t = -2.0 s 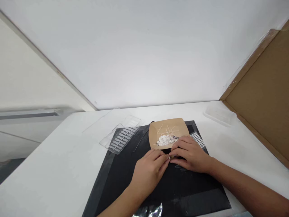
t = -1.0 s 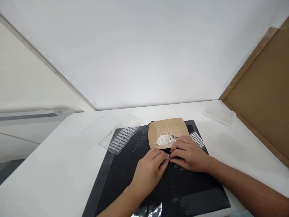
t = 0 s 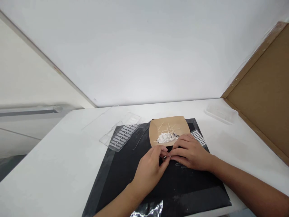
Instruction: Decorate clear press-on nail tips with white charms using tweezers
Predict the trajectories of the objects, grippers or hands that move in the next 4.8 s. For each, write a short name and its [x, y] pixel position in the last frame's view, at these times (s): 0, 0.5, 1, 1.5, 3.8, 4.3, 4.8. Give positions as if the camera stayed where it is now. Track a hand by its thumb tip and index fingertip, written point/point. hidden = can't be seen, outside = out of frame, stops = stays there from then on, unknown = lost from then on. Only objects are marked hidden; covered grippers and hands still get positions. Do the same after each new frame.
left hand: [166, 157]/[166, 152] [167, 157]/[166, 151] [167, 157]/[165, 153] [167, 158]/[165, 152] [170, 156]/[172, 158] stops

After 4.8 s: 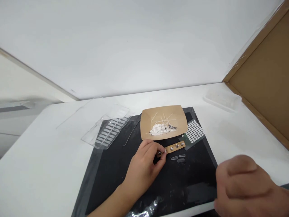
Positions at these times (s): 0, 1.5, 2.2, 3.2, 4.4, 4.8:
black nail file: [133, 130] [133, 130] [133, 130] [133, 123] [114, 115] [152, 109]
clear nail tip: [174, 158] [171, 170] [168, 166] [176, 134] [185, 125] [166, 110]
left hand: [163, 152]/[164, 154] [131, 131]/[129, 129] [160, 167]/[167, 167] [130, 130]/[130, 131] [108, 128]/[114, 128] [146, 120]/[148, 117]

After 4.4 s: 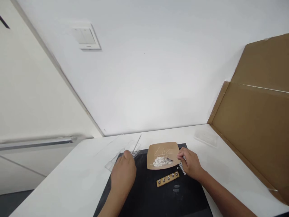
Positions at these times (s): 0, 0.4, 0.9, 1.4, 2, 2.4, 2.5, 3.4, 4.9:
black nail file: [135, 149] [158, 145] stops
clear nail tip: [178, 157] [166, 146] [164, 143] [162, 146] [161, 147] [159, 148] [158, 152] [162, 145] [159, 148]
left hand: [130, 159]/[132, 159] [154, 153]/[154, 151] [155, 155]/[157, 155] [156, 157]/[157, 156] [155, 157]/[156, 157] stops
right hand: [179, 156]/[180, 159] [169, 145]/[170, 149] [165, 143]/[166, 145] [163, 146]/[164, 149] [161, 147]/[162, 151] [161, 149]/[162, 153] [160, 150]/[161, 154] [163, 144]/[164, 148] [160, 147]/[162, 151]

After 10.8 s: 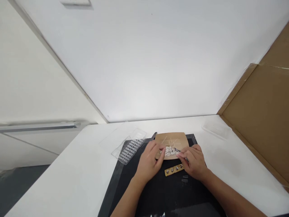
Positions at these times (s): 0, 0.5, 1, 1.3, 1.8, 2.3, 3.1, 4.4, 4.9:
clear nail tip: [177, 156] [177, 159] [178, 162] [177, 162] [176, 164] [175, 166] [172, 172] stops
left hand: [163, 149]/[165, 150] [176, 158]/[176, 159] [177, 162]/[178, 160] [177, 162]/[177, 161] [177, 162]/[175, 163] [177, 163]/[172, 165] [167, 151]/[164, 157] stops
right hand: [180, 154]/[182, 159] [179, 159]/[182, 166] [179, 162]/[184, 171] [179, 162]/[184, 170] [174, 164]/[176, 159] [173, 164]/[176, 162] [169, 177]/[174, 167] [170, 180]/[173, 168] [170, 176]/[174, 173]

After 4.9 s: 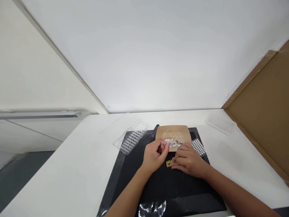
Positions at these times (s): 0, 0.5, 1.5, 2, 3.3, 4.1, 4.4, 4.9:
clear nail tip: hidden hidden hidden [187, 174] [188, 177] [169, 141] [170, 142] [166, 140]
left hand: [168, 143]/[166, 149] [168, 143]/[166, 149] [166, 142]/[164, 147] [167, 143]/[165, 148] [168, 144]/[165, 150] [168, 144]/[171, 141] [168, 143]/[171, 142] [163, 140]/[163, 143]
right hand: [171, 167]/[175, 164] [172, 165]/[177, 165] [185, 172]/[185, 171] [189, 174]/[187, 174] [193, 179]/[190, 180] [170, 142]/[164, 133] [170, 143]/[168, 140] [167, 138]/[169, 142]

